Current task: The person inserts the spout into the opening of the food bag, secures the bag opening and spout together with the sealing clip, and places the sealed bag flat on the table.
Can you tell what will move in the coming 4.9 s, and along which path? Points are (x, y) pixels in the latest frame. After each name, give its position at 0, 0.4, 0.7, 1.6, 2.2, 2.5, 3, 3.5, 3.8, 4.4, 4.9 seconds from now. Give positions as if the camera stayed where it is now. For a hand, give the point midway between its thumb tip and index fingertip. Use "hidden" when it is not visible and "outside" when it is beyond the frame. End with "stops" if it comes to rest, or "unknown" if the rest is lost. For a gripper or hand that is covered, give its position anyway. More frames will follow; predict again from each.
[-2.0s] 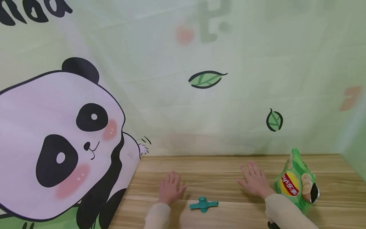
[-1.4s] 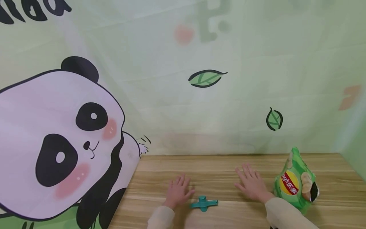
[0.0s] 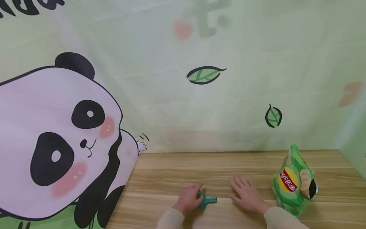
teal pour spout with cap: (202, 199) (202, 199) (202, 199) (207, 200) (210, 199) (213, 199) (215, 198) (217, 198) (217, 197) (213, 195) (212, 195)
teal sealing clip: (206, 201) (206, 201) (206, 201) (211, 201) (214, 200) (217, 200) (219, 199) (221, 199) (221, 199) (219, 199) (218, 200)
left hand: (200, 184) (199, 187) (200, 189) (204, 190) (207, 190) (210, 189) (212, 189) (213, 189) (214, 188) (210, 188) (210, 188)
right hand: (224, 181) (223, 184) (222, 185) (222, 187) (222, 188) (222, 189) (222, 191) (224, 191) (224, 191) (223, 194) (223, 196)

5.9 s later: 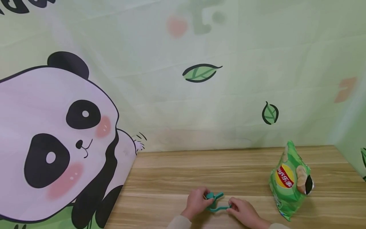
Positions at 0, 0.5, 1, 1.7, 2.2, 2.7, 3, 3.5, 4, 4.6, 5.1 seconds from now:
teal pour spout with cap: (211, 198) (211, 198) (217, 198) (216, 198) (216, 197) (215, 197) (214, 196) (211, 192) (210, 189) (208, 186) (210, 184)
left hand: (208, 191) (208, 191) (212, 191) (211, 190) (212, 189) (211, 187) (210, 186) (208, 184) (206, 181) (205, 177) (207, 175)
right hand: (221, 201) (221, 202) (220, 205) (222, 207) (222, 206) (222, 200) (222, 197) (224, 186) (227, 181) (237, 174) (246, 167)

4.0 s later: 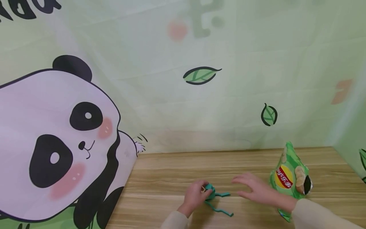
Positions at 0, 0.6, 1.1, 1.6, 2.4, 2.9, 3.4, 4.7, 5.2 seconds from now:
teal pour spout with cap: (210, 190) (209, 187) (210, 185) (213, 184) (216, 186) (218, 186) stops
green Lay's chip bag: (290, 180) (290, 180) (290, 180) (290, 180) (290, 180) (290, 180) (290, 180) (287, 183) (291, 188)
left hand: (206, 182) (205, 178) (207, 176) (210, 176) (213, 177) stops
right hand: (227, 182) (237, 174) (246, 167) (258, 161) (278, 156) (288, 156) (293, 162) (282, 168) (280, 168)

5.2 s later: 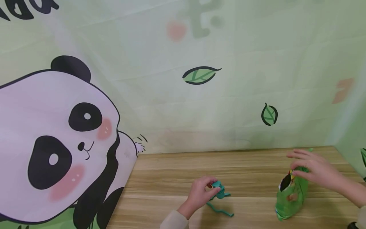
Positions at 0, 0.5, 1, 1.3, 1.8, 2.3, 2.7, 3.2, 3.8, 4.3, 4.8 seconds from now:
teal pour spout with cap: (219, 189) (218, 189) (218, 190) (219, 190) (219, 189) (219, 188) (222, 187) (223, 187) (226, 188) (228, 187) (231, 185)
green Lay's chip bag: (292, 190) (291, 189) (288, 191) (284, 191) (279, 190) (272, 188) (269, 188) stops
left hand: (215, 179) (214, 180) (215, 180) (215, 180) (214, 179) (214, 177) (217, 176) (218, 177) (220, 178) (222, 178) (224, 175)
right hand: (280, 168) (276, 169) (272, 168) (269, 167) (263, 166) (256, 165) (254, 165) (253, 167) stops

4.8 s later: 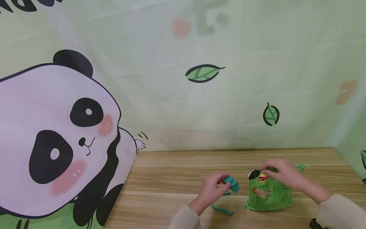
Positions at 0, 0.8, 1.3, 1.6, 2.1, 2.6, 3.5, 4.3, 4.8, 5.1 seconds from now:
teal pour spout with cap: (232, 184) (239, 176) (243, 172) (245, 170) (248, 171) (250, 172) (253, 172) stops
left hand: (225, 174) (231, 168) (234, 165) (235, 163) (239, 165) (241, 166) (245, 167) stops

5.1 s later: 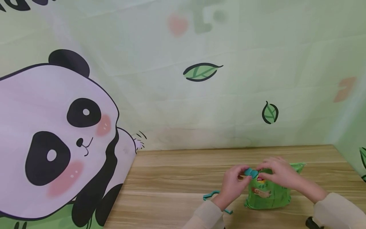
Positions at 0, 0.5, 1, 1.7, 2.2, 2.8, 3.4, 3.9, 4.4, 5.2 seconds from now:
left hand: (244, 167) (243, 168) (242, 168) (242, 168) (242, 167) (236, 171) (226, 175) (218, 179) (214, 182) (207, 191)

